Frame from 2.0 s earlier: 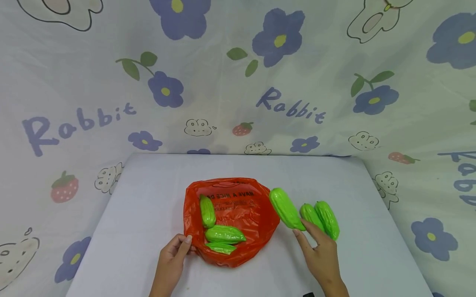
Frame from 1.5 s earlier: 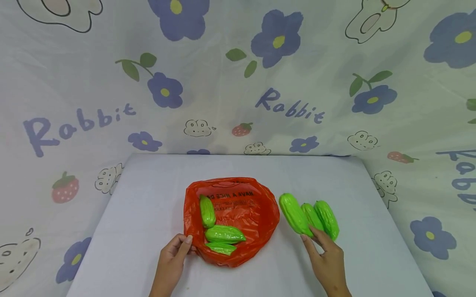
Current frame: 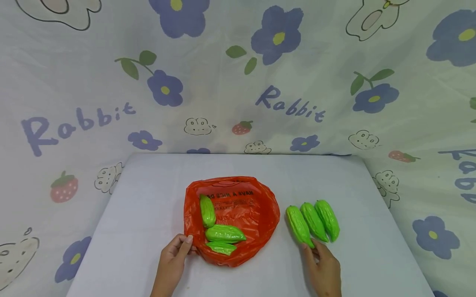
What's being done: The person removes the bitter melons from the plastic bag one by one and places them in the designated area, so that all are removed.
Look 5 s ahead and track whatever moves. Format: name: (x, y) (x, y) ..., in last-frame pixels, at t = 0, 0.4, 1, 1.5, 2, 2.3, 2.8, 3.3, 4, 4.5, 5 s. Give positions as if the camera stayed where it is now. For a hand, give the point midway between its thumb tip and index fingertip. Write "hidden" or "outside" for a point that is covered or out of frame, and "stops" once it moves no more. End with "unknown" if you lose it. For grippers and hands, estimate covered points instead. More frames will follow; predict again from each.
right hand: (300, 244) (301, 244) (301, 243) (304, 242) (303, 241) (303, 241) (301, 243) (303, 242) (303, 242) (306, 242) (309, 236)

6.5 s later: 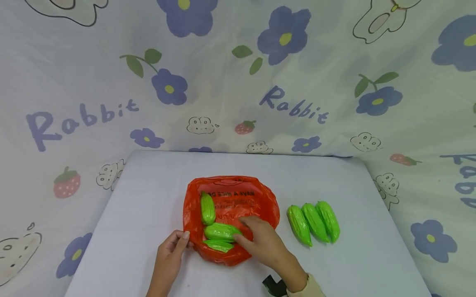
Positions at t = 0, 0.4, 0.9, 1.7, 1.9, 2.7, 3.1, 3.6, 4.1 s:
green bitter melon: (223, 233) (223, 233) (223, 233) (223, 233) (223, 233) (223, 233) (224, 231) (229, 229) (233, 228)
right hand: (227, 230) (223, 236) (224, 238) (225, 239) (225, 238) (224, 241) (223, 236) (226, 232) (229, 230)

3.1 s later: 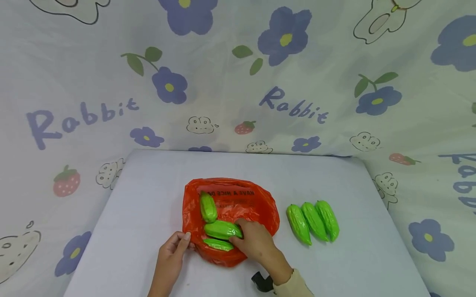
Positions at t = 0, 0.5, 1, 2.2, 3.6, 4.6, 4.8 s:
green bitter melon: (224, 230) (229, 228) (233, 227) (248, 232) (273, 227) (287, 224) (292, 221)
right hand: (223, 235) (226, 231) (229, 229) (250, 235) (277, 233) (292, 230) (298, 229)

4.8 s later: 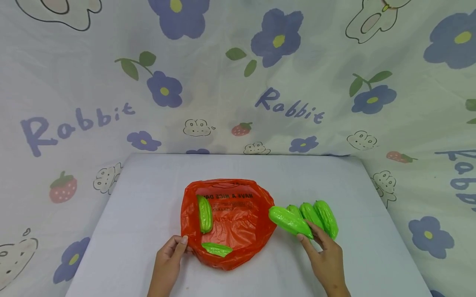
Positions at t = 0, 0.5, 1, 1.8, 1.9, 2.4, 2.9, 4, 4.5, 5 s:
green bitter melon: (290, 222) (309, 218) (328, 216) (344, 216) (345, 216) (347, 218) (343, 218) stops
right hand: (296, 230) (316, 227) (334, 226) (350, 228) (351, 229) (354, 232) (349, 231) (345, 229) (347, 230) (349, 223)

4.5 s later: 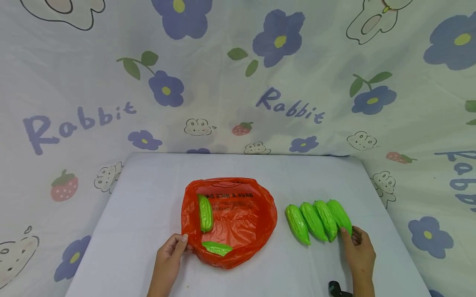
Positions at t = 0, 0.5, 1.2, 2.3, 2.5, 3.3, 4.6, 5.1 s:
green bitter melon: (217, 248) (217, 248) (217, 248) (215, 250) (214, 250) (214, 249) (219, 239) (223, 238)
right hand: (346, 230) (349, 223) (304, 196) (217, 251) (215, 253) (214, 258) (215, 242) (221, 242)

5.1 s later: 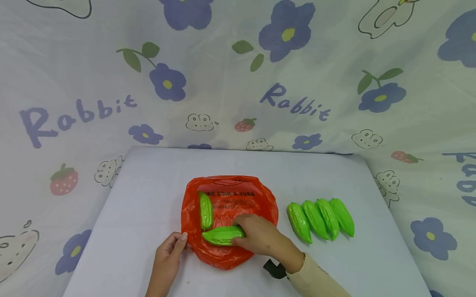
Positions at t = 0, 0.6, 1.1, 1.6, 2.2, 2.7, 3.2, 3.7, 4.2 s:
green bitter melon: (224, 236) (233, 233) (240, 230) (253, 222) (277, 209) (300, 198) (314, 191) (325, 182) (323, 181)
right hand: (223, 239) (233, 235) (241, 233) (254, 228) (278, 218) (299, 206) (315, 199) (324, 189) (322, 188)

